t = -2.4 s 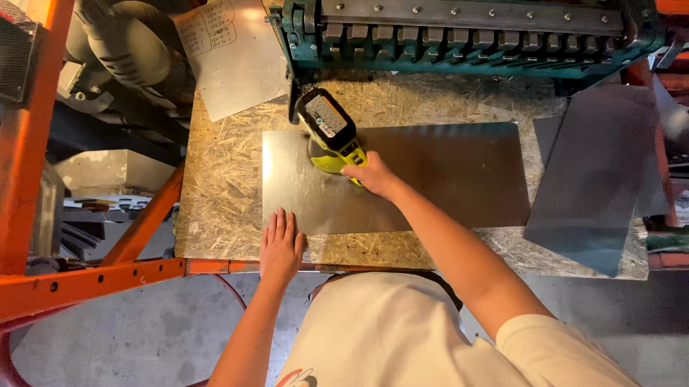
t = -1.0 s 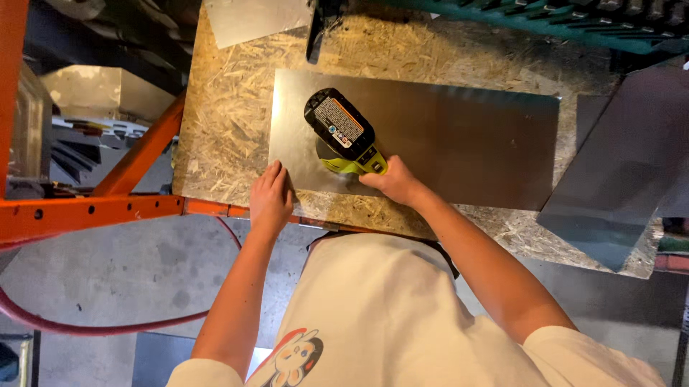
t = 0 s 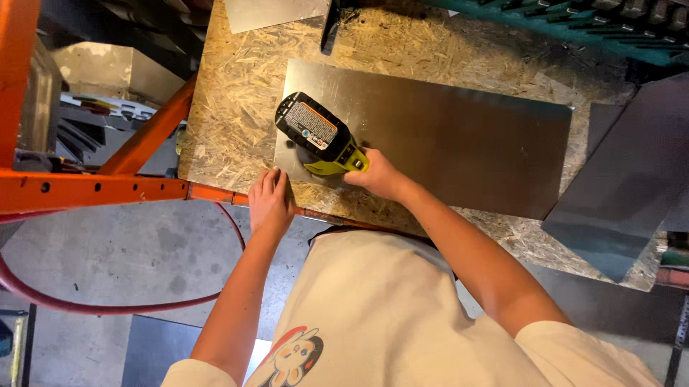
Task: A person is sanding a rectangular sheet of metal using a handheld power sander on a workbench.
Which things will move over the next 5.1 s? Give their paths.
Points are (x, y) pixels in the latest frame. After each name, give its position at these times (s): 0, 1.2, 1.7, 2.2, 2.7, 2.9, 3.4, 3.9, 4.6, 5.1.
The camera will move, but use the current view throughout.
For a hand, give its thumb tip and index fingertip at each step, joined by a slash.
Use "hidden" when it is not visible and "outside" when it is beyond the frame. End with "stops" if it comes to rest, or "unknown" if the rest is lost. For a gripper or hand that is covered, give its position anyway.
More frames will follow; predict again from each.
yellow-green cordless power sander: (321, 140) (303, 92) (314, 66) (320, 92) (318, 137) (322, 145) (345, 128) (346, 93) (356, 78) (370, 99)
left hand: (288, 195)/(285, 174) (298, 194)/(285, 172) (302, 193)/(285, 173) (306, 191)/(287, 174) (304, 194)/(287, 174) (305, 195)/(288, 174) (312, 186)/(303, 161) (319, 185)/(310, 160) stops
right hand: (341, 174)/(343, 162) (319, 129)/(334, 128) (327, 108)/(338, 109) (330, 134)/(344, 133) (339, 170)/(345, 169) (345, 179)/(347, 175) (358, 168)/(375, 175) (360, 135)/(371, 141) (361, 123)/(368, 125) (374, 144)/(383, 149)

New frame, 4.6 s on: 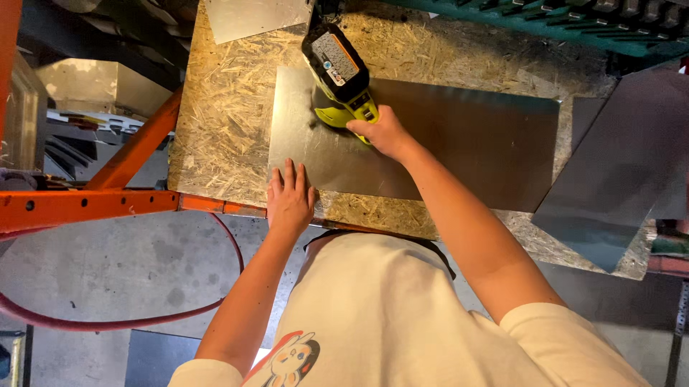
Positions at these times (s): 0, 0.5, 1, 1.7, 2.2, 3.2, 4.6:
yellow-green cordless power sander: (340, 83) (355, 103) (352, 132) (362, 146) (374, 120) (388, 81) (414, 118)
left hand: (314, 191)/(301, 166) (315, 191)/(302, 166) (314, 191)/(302, 166) (314, 190)/(302, 166) (313, 191)/(302, 167) (315, 190)/(302, 165) (332, 182)/(314, 152)
right hand: (348, 127)/(355, 128) (362, 147)/(370, 152) (364, 171)/(369, 177) (370, 177)/(400, 190) (380, 160)/(395, 173) (390, 125)/(396, 130) (417, 160)/(421, 157)

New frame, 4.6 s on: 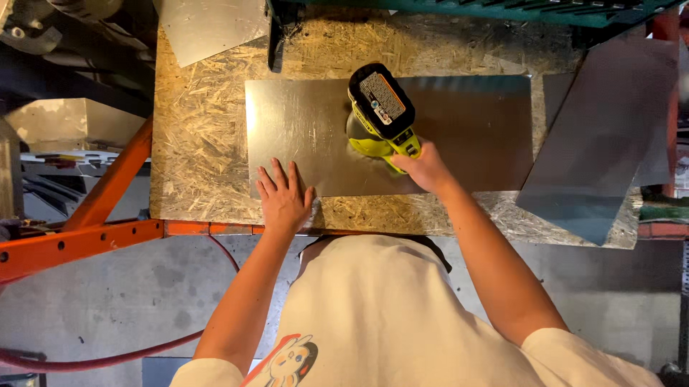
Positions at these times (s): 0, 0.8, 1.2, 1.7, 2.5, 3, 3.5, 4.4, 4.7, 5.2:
yellow-green cordless power sander: (382, 118) (388, 154) (405, 141) (410, 109) (413, 92) (427, 87) (434, 96) (428, 149) (433, 154) (448, 134)
right hand: (391, 159)/(395, 156) (398, 192)/(398, 172) (409, 182)/(412, 180) (412, 152)/(417, 150) (418, 135)/(423, 136) (424, 132)/(430, 131) (433, 140)/(438, 139) (430, 186)/(434, 180) (440, 195)/(445, 191) (447, 173)/(449, 169)

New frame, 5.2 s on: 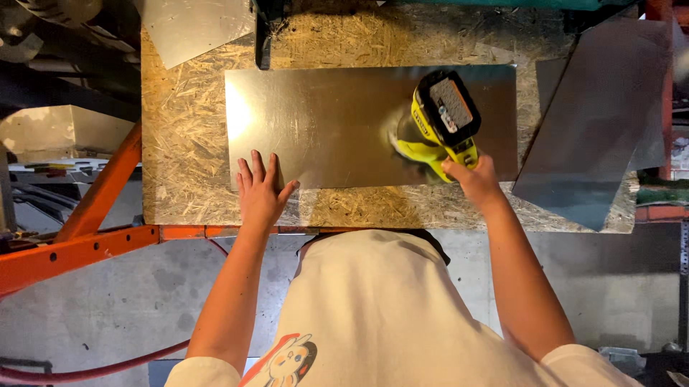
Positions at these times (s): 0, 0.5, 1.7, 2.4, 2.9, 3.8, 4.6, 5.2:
yellow-green cordless power sander: (439, 126) (445, 86) (465, 86) (463, 127) (466, 136) (490, 145) (498, 96) (509, 73)
right hand: (440, 165)/(442, 161) (440, 126)/(445, 128) (459, 124)/(462, 126) (463, 162)/(464, 163) (464, 174)/(467, 168) (483, 181)/(486, 179) (489, 128)/(490, 140) (499, 106)/(502, 114)

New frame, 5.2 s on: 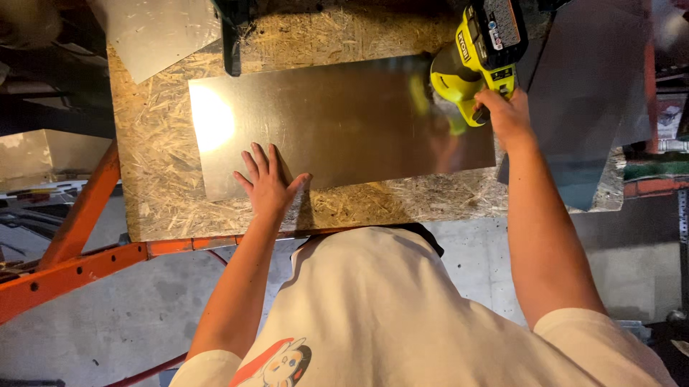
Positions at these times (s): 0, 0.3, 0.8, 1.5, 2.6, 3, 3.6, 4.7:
yellow-green cordless power sander: (481, 58) (492, 54) (499, 77) (512, 123) (468, 126) (481, 104) (475, 65) (436, 72)
right hand: (474, 93)/(478, 101) (484, 88)/(484, 91) (488, 114)/(492, 118) (495, 165)/(500, 162) (464, 162)/(466, 161) (469, 142)/(472, 140) (461, 98)/(468, 94) (429, 113)/(434, 116)

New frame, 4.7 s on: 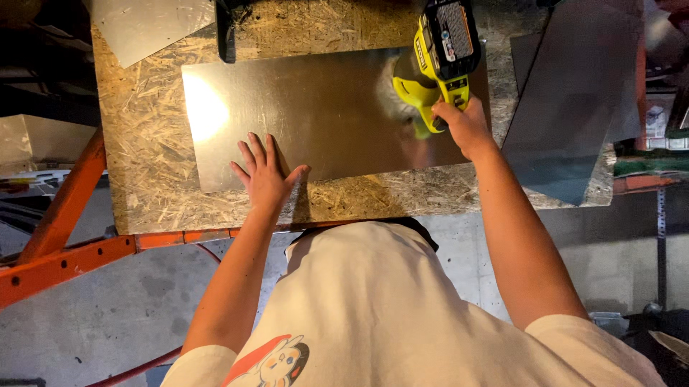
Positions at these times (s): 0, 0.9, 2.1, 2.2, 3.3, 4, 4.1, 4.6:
yellow-green cordless power sander: (438, 65) (424, 116) (424, 120) (426, 117) (408, 56) (379, 84) (381, 89) (385, 108)
right hand: (430, 106)/(435, 109) (425, 158)/(428, 157) (422, 161)/(427, 163) (422, 157)/(428, 158) (403, 94)/(409, 99) (380, 128)/(387, 128) (381, 133)/(388, 132) (384, 151)/(389, 151)

